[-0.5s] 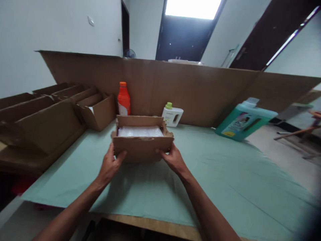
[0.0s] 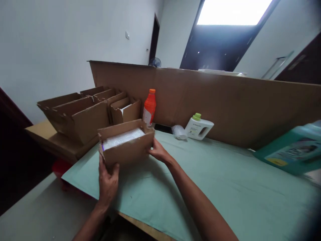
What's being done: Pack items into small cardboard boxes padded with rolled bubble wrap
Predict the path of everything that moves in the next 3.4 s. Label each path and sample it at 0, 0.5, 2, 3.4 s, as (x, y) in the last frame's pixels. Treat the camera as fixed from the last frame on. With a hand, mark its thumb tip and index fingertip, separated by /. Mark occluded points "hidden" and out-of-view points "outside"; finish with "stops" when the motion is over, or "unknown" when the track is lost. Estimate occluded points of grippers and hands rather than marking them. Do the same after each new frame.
small cardboard box with tissue packs: (126, 146) (104, 137) (105, 131) (105, 131)
bubble wrap sheet: (123, 139) (100, 128) (99, 124) (99, 124)
right hand: (143, 149)/(144, 135) (118, 150)/(122, 135) (144, 175)/(143, 165) (160, 168)/(158, 160)

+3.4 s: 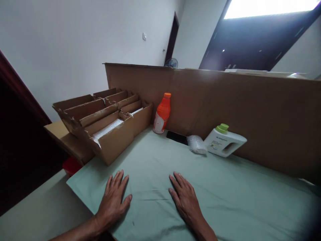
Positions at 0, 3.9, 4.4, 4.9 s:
bubble wrap sheet: (107, 130) (169, 148) (177, 129) (177, 129)
left hand: (127, 194)/(129, 177) (164, 144)/(165, 122) (100, 103)/(97, 104) (94, 92)/(95, 92)
right hand: (170, 188)/(169, 176) (156, 147)/(158, 145) (192, 139)/(196, 136) (176, 149)/(177, 148)

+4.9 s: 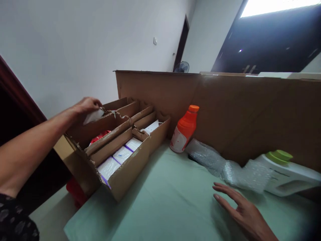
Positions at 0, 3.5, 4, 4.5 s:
curled bubble wrap sheet: hidden (197, 138) (234, 162) (230, 161)
left hand: (101, 106)/(102, 107) (180, 121)/(178, 121) unknown
right hand: (213, 191)/(210, 185) (196, 141)/(196, 125) (233, 172)/(235, 167) (230, 191)/(226, 188)

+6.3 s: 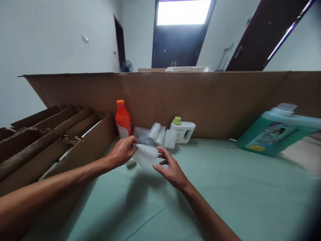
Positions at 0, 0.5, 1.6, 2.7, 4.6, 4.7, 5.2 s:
small cardboard box with tissue packs: (55, 184) (55, 184) (55, 184) (136, 210) (157, 187) (156, 186) (162, 183)
bubble wrap sheet: (146, 155) (158, 158) (164, 151) (164, 151) (212, 229) (213, 231) (203, 231)
left hand: (136, 148)/(137, 147) (130, 152)/(122, 146) (129, 190)/(127, 177) outside/(99, 228) (143, 211)/(134, 197) (143, 211)/(134, 197) (143, 200)/(138, 186)
right hand: (154, 164)/(154, 147) (164, 159)/(162, 153) (156, 164)/(153, 159) outside/(201, 221) outside outside (188, 195)/(184, 186)

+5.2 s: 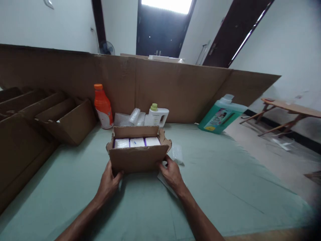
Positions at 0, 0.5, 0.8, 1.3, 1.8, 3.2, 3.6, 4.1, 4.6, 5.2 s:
small cardboard box with tissue packs: (138, 153) (137, 145) stops
bubble wrap sheet: (166, 181) (169, 172) (144, 191) (133, 201) (139, 194) (130, 197) (130, 197) (130, 197) (138, 193) (135, 192)
bubble wrap sheet: (177, 154) (177, 154) (177, 154) (177, 154) (177, 154) (155, 202) (150, 207) (142, 201) (139, 192) (135, 191)
left hand: (123, 168)/(119, 160) (118, 186)/(112, 172) (127, 202)/(123, 181) (130, 203)/(131, 203) (115, 194)/(116, 192) (162, 228)/(155, 191) (162, 225)/(156, 201) (117, 196)/(119, 192) (114, 191)/(114, 176) (127, 201)/(129, 183)
right hand: (158, 161)/(156, 155) (171, 186)/(170, 177) (160, 184)/(151, 181) (134, 219)/(138, 193) (160, 188)/(160, 184) (155, 216)/(153, 193) (157, 209)/(147, 201) (167, 191)/(167, 181) (159, 183)/(159, 174) (136, 205)/(133, 183)

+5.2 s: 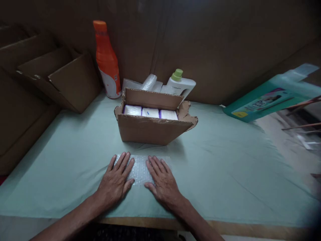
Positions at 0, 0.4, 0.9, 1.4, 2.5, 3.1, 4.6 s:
bubble wrap sheet: (140, 170) (144, 172) (153, 174) (143, 177) (137, 178) (144, 182) (155, 115)
bubble wrap sheet: (140, 169) (144, 171) (153, 173) (143, 176) (137, 177) (144, 181) (155, 114)
left hand: (132, 176)/(135, 161) (123, 164)/(130, 155) (124, 165)/(129, 166) (114, 187)/(124, 174) (110, 185)/(104, 171) (120, 181)/(115, 164) (133, 116)/(132, 119)
right hand: (141, 181)/(140, 162) (163, 165)/(160, 156) (182, 175)/(174, 177) (169, 188)/(163, 176) (162, 168)/(168, 164) (166, 175)/(171, 159) (181, 119)/(179, 123)

